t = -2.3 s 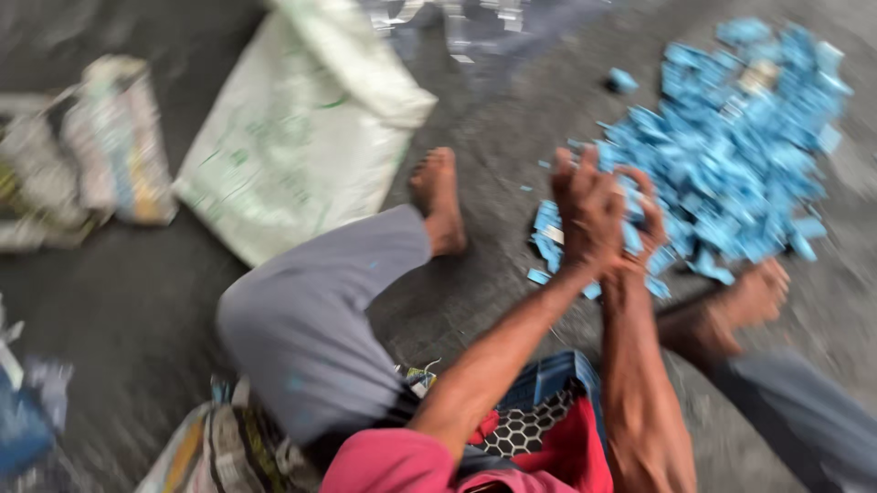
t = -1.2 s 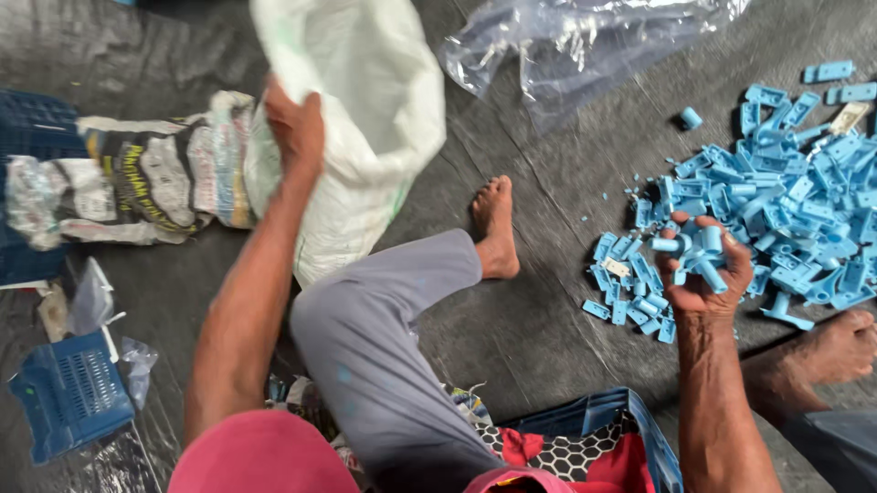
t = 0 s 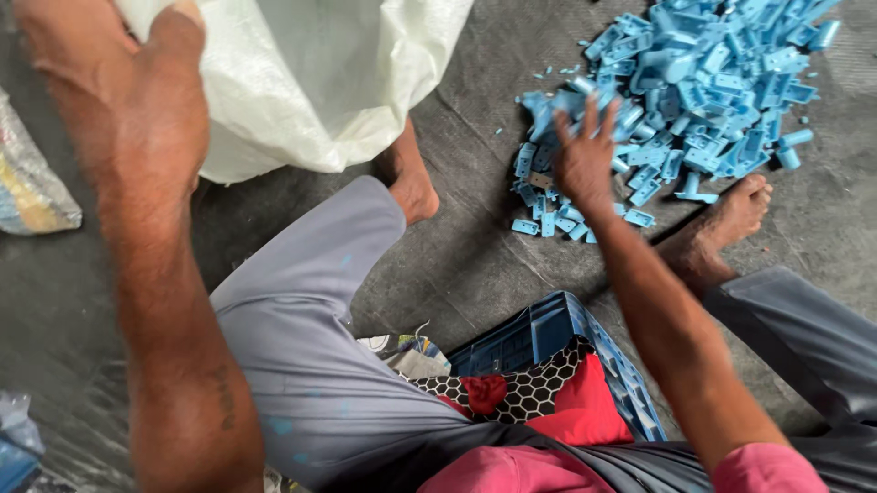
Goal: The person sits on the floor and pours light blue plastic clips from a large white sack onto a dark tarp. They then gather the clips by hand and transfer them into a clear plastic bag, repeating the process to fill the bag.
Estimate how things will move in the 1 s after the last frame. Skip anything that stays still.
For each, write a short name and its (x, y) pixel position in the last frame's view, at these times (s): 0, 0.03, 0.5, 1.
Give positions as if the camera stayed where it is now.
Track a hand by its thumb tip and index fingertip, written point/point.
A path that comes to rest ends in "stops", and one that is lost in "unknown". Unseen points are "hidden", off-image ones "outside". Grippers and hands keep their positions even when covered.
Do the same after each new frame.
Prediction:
white woven sack: (308, 75) (306, 77) (315, 104) (337, 119)
handful of light blue plastic clips: hidden hidden (607, 198) (636, 144)
left hand: (165, 64)/(128, 52) (164, 65)/(128, 53) (194, 58)/(200, 89) (228, 56)/(226, 92)
right hand: (560, 150)/(556, 105) (558, 159)/(548, 116) (601, 188)/(608, 173) (627, 151)/(637, 140)

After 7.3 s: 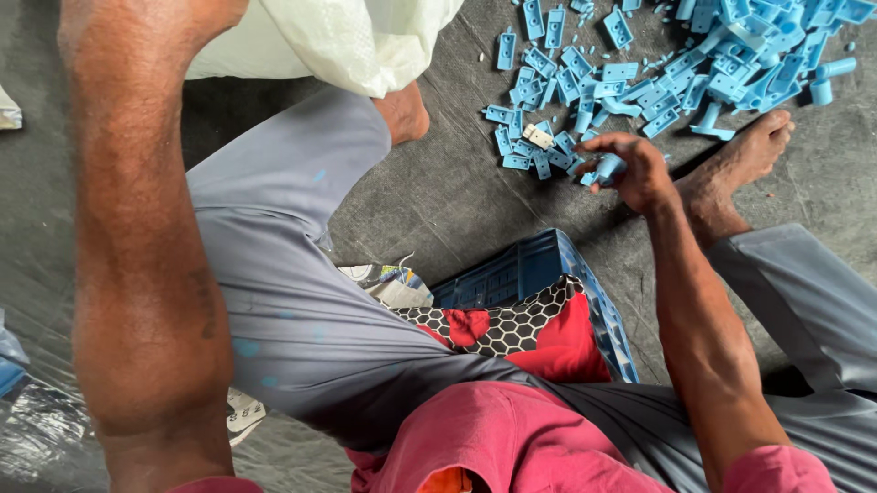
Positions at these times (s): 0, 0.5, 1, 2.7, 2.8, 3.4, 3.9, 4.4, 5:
handful of light blue plastic clips: hidden hidden hidden hidden outside outside (718, 8) hidden hidden
right hand: (616, 146)/(595, 151) (538, 139)/(544, 138) (543, 149)/(540, 132) unknown

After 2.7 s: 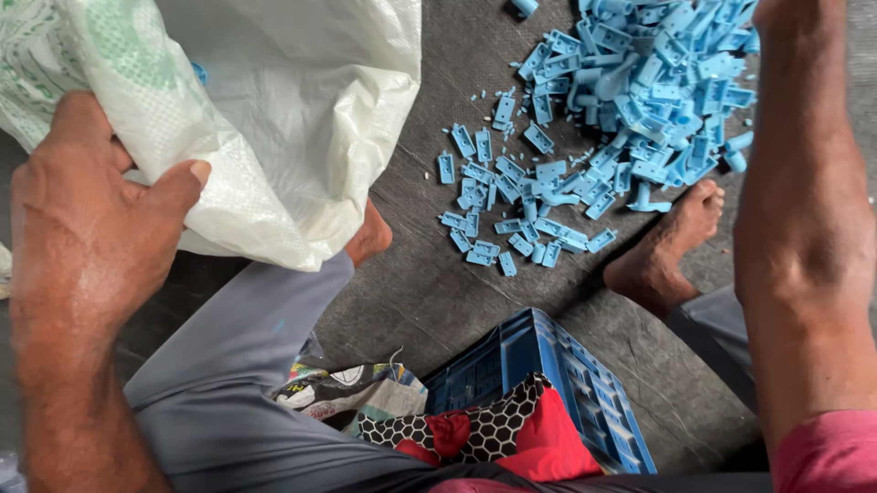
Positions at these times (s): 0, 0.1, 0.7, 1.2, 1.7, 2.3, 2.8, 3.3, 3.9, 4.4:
white woven sack: (240, 116) (236, 124) (208, 184) (184, 204) (190, 189) (216, 196) (217, 204) (226, 208) (233, 203) (252, 219)
handful of light blue plastic clips: hidden (748, 7) (604, 113) (599, 156) hidden hidden hidden hidden hidden hidden
handful of light blue plastic clips: hidden hidden hidden hidden hidden (553, 170) (556, 178) (489, 104) hidden hidden
left hand: (199, 166)/(131, 138) (198, 173)/(127, 142) (189, 186)/(124, 145) (181, 194)/(107, 146) (185, 195)/(123, 148) (186, 197)/(127, 172) (194, 196)/(133, 169) (212, 209)/(151, 171) (204, 207)/(146, 171) (197, 218)/(156, 207)

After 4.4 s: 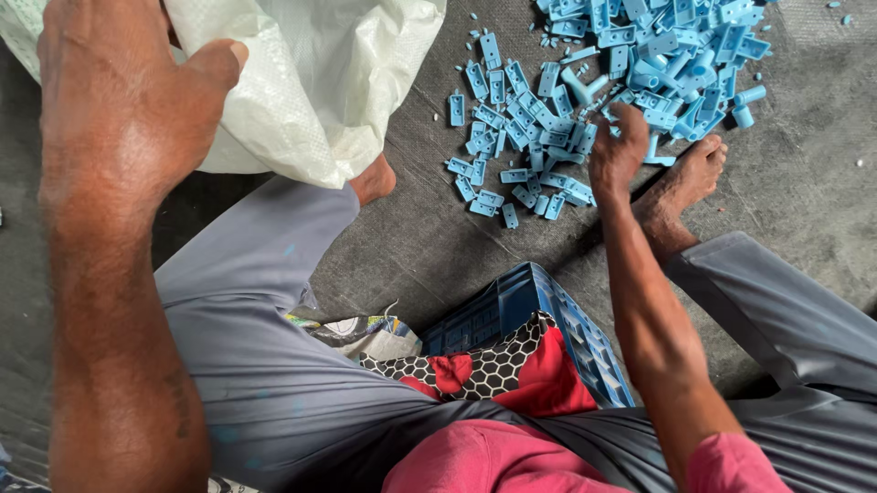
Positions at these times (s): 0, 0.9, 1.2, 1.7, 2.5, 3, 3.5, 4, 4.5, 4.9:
white woven sack: (274, 79) (281, 89) (282, 91) (280, 95) (256, 29) (297, 44) (305, 38) (308, 45) (309, 45) (318, 69)
handful of light blue plastic clips: (612, 126) (536, 157) (549, 183) (558, 151) outside hidden hidden hidden hidden hidden
handful of light blue plastic clips: hidden hidden hidden hidden hidden hidden hidden (621, 173) (637, 129) (681, 164)
left hand: (215, 68)/(172, 44) (217, 69)/(185, 45) (224, 64)/(187, 42) (224, 69)/(190, 47) (240, 59)/(168, 7) (250, 55)/(193, 5) (261, 58)/(204, 12) (265, 58)/(203, 15) (263, 61)/(203, 20) (266, 63)/(215, 4)
right hand: (601, 116)/(607, 102) (530, 159)/(543, 160) (547, 182)/(555, 180) (559, 148)/(568, 147) (480, 33)/outside (664, 146)/(677, 147) (682, 124)/(695, 121) (621, 158)/(634, 153) (614, 122)/(627, 117) (681, 136)/(680, 132)

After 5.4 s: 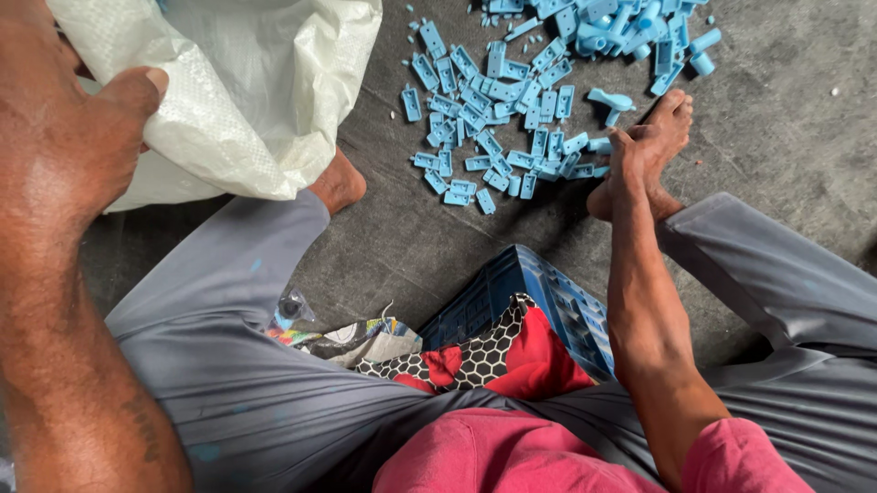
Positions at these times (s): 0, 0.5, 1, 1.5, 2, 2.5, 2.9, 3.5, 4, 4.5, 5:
white woven sack: (219, 85) (187, 87) (201, 67) (242, 33) (221, 38) (191, 38) (208, 55) (244, 75) (246, 86) (244, 74) (235, 74)
handful of light blue plastic clips: (600, 147) (559, 91) (593, 92) (703, 87) (725, 42) outside hidden hidden hidden hidden hidden
light blue plastic clip: hidden hidden hidden hidden hidden hidden hidden hidden (619, 96) (615, 115) (582, 131)
left hand: (159, 78)/(105, 39) (179, 82)/(103, 28) (169, 93)/(86, 56) (194, 75)/(142, 15) (203, 79)/(126, 22) (208, 85)/(132, 53) (201, 95)/(128, 62) (208, 91)/(141, 52) (208, 87)/(144, 41) (206, 95)/(133, 61) (207, 92)/(138, 64)
right hand: (638, 113)/(648, 112) (593, 72)/(599, 65) (585, 95)/(598, 71) (719, 62)/(742, 48) (714, 42)/(737, 5) (467, 27)/outside (596, 63)/(589, 53) (627, 39)/(661, 38) (620, 100)/(633, 72) (655, 100)/(628, 81) (595, 79)/(598, 83)

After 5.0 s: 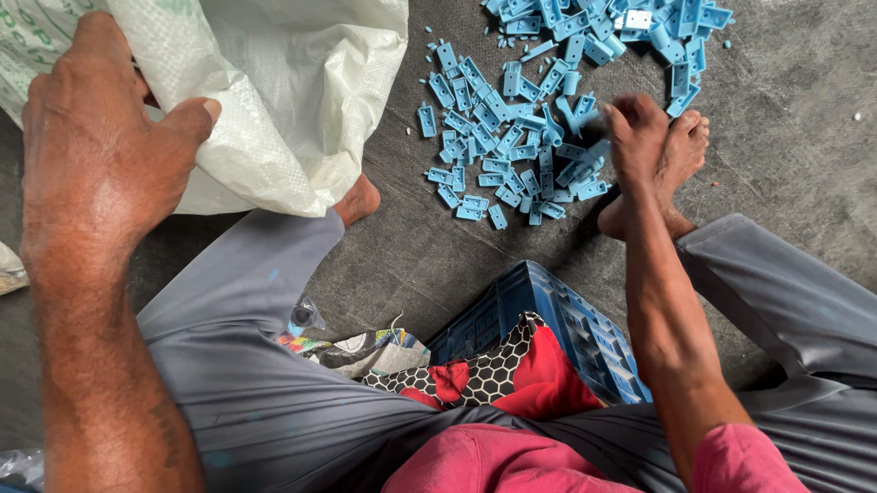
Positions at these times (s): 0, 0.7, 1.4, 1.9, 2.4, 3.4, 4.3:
white woven sack: (240, 96) (238, 90) (240, 67) (240, 82) (232, 81) (227, 89) (219, 62)
handful of light blue plastic clips: hidden (568, 107) (672, 67) (648, 60) (620, 57) hidden hidden
left hand: (211, 112)/(143, 85) (208, 110)/(139, 75) (217, 110)/(145, 73) (217, 104)/(149, 64) (210, 113)/(144, 81) (220, 113)/(157, 82) (219, 107)/(150, 66)
right hand: (606, 102)/(609, 105) (572, 106)/(575, 106) (671, 47)/(678, 45) (645, 49)/(644, 43) (622, 57)/(629, 41) (529, 134)/(528, 91) (575, 97)/(579, 71)

